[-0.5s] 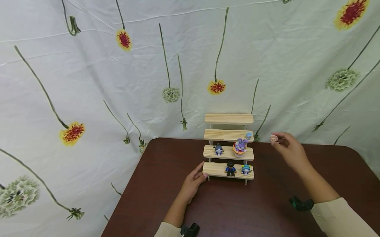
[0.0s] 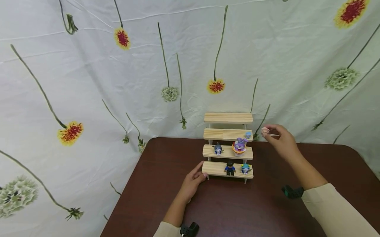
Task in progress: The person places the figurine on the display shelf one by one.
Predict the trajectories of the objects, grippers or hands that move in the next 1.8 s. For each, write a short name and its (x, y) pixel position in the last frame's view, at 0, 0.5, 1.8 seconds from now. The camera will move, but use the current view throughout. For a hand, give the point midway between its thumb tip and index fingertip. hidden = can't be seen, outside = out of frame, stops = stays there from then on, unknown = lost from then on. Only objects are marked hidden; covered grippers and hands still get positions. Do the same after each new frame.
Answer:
small pale pink figurine: (265, 132) (258, 123) (249, 115)
right hand: (256, 129) (249, 121) (241, 115)

